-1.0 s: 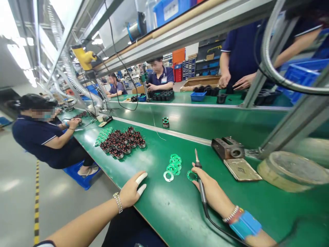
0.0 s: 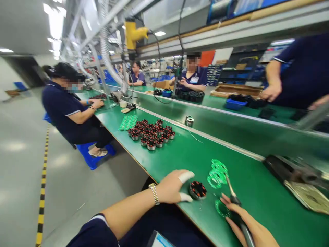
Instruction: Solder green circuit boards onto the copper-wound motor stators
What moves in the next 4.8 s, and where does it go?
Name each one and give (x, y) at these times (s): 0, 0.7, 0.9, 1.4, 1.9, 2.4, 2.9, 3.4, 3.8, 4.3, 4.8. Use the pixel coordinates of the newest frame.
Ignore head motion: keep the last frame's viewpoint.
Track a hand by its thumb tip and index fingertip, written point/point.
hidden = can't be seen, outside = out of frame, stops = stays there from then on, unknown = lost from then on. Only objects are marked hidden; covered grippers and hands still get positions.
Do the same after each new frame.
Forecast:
soldering iron: (241, 220) (250, 235) (251, 235) (252, 237) outside outside outside outside outside outside outside
copper-wound motor stator: (197, 190) (197, 192) (196, 192) (205, 207) (208, 206) (208, 204) stops
green ring circuit board: (223, 208) (228, 216) (228, 216) (225, 216) stops
left hand: (192, 204)/(193, 177) (198, 202)/(199, 178) (196, 204)/(197, 180) (206, 217)/(209, 198) (205, 211)/(217, 200) (204, 210)/(217, 197) stops
right hand: (226, 218)/(222, 203) (235, 224)/(228, 211) (236, 225)/(228, 212) (235, 222)/(233, 215) (248, 225)/(244, 221) (265, 237)/(257, 232) (261, 236)/(253, 232) (262, 236)/(253, 232) (262, 243)/(250, 233) outside/(257, 235) (269, 242)/(262, 229)

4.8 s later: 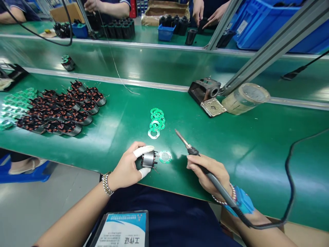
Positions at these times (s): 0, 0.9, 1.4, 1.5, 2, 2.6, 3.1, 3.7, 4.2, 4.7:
soldering iron: (208, 174) (196, 163) (197, 163) (198, 161) (171, 161) (168, 165) (167, 164) (168, 164) (172, 165) (172, 165)
copper-wound motor stator: (149, 159) (154, 163) (157, 161) stops
green ring circuit board: (165, 157) (175, 155) (175, 155) (175, 153) (160, 161) stops
left hand: (147, 166)/(155, 148) (156, 172)/(152, 138) (158, 172)/(155, 145) (160, 170)/(159, 149) (159, 168)/(159, 150) (156, 168)/(158, 151) (158, 166)/(158, 149) (158, 166)/(158, 150) stops
right hand: (190, 163)/(186, 158) (177, 160)/(182, 147) (174, 159)/(184, 143) (173, 156)/(187, 139) (153, 172)/(155, 154) (153, 171)/(151, 158) (152, 171)/(152, 156) (154, 173)/(152, 157) (156, 173)/(156, 156) (156, 172)/(156, 156)

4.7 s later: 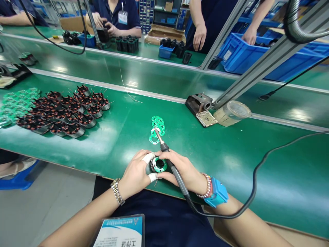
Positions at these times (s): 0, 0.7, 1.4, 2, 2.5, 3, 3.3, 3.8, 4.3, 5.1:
soldering iron: (173, 168) (187, 170) (185, 183) (187, 174) (175, 171) (176, 175) (180, 177) (208, 188) (206, 188) (180, 171)
left hand: (160, 172)/(158, 155) (155, 178)/(159, 152) (161, 173)/(158, 157) (147, 161)/(144, 154) (154, 165)/(154, 162) (159, 162)/(155, 163) (158, 160)/(154, 162) (157, 162)/(153, 162) (157, 162)/(153, 162) (153, 172)/(155, 169)
right hand: (158, 174)/(158, 159) (170, 169)/(173, 162) (174, 178)/(173, 174) (170, 172)/(174, 162) (162, 171)/(162, 160) (165, 172)/(162, 168) (167, 172)/(165, 166) (187, 175)/(178, 175) (183, 176)/(175, 175) (165, 170)/(164, 158)

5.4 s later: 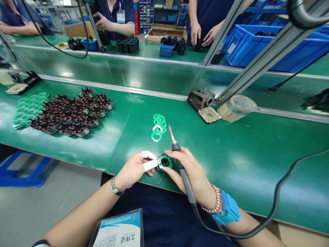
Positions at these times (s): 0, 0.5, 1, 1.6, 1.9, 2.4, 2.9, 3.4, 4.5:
soldering iron: (182, 171) (177, 169) (176, 170) (209, 183) (208, 184) (208, 185) (197, 174) (181, 168) (173, 173)
left hand: (160, 162)/(157, 164) (161, 161)/(158, 164) (159, 162)/(156, 165) (159, 162)/(157, 166) (158, 162)/(156, 166) (158, 163)/(156, 167) (159, 161)/(156, 166) (154, 177)/(160, 178) (162, 168)/(159, 169)
right hand: (167, 166)/(166, 156) (164, 161)/(162, 159) (164, 162)/(161, 158) (189, 173)/(180, 172) (187, 175)/(177, 173) (187, 175)/(177, 173) (179, 167)/(171, 163) (167, 170)/(162, 160) (164, 164)/(157, 162)

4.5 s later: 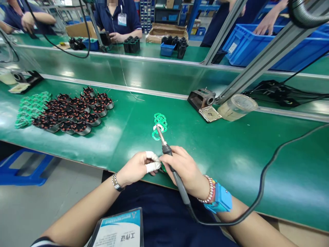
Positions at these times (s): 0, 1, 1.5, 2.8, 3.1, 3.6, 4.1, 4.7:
soldering iron: (174, 171) (206, 191) (208, 195) (184, 169) (183, 169) (181, 170) (181, 168) (189, 169)
left hand: (162, 166)/(159, 166) (160, 162)/(157, 165) (159, 162)/(157, 165) (161, 160)/(158, 156) (155, 164)/(158, 160) (156, 161)/(156, 163) (156, 169)/(161, 158) (158, 159)/(160, 158)
right hand: (165, 162)/(158, 160) (189, 179)/(179, 174) (189, 181)/(178, 177) (168, 171)/(168, 157) (168, 172)/(168, 159) (167, 170)/(167, 159) (167, 167)/(168, 155) (175, 168)/(174, 157)

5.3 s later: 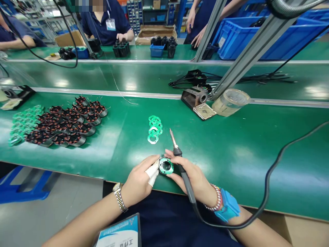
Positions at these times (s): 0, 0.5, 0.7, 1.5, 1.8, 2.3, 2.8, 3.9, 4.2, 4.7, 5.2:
soldering iron: (184, 172) (186, 171) (186, 171) (181, 174) (177, 152) (158, 147) (161, 147) (180, 176) (172, 172) (171, 169) (179, 166)
copper-wound motor stator: (166, 166) (166, 167) (166, 168) (163, 168) (136, 136) (124, 115) stops
green ring circuit board: (166, 165) (167, 165) (168, 167) (164, 166) (136, 134) (123, 113) stops
copper-wound motor stator: hidden hidden hidden hidden hidden hidden (116, 136) (140, 160) (148, 164) (151, 161) (150, 167)
copper-wound motor stator: hidden hidden hidden hidden hidden hidden (109, 127) (100, 132) stops
green ring circuit board: hidden hidden hidden hidden hidden hidden (150, 139) (168, 168) stops
left hand: (154, 172)/(163, 160) (155, 172)/(158, 160) (152, 166)/(158, 164) (162, 177)/(162, 163) (140, 141)/(131, 124) (107, 115)/(102, 108) (110, 139)/(116, 136) (141, 165)/(139, 150) (137, 174)/(134, 152) (150, 172)/(149, 146) (156, 176)/(145, 150)
right hand: (169, 171)/(168, 161) (171, 172)/(172, 159) (171, 173)/(170, 161) (166, 174)/(166, 162) (166, 152)/(163, 142) (155, 141)/(147, 144) (154, 143)/(148, 143) (168, 171)/(166, 166) (164, 168)/(160, 165) (163, 165)/(159, 160) (168, 164)/(168, 154)

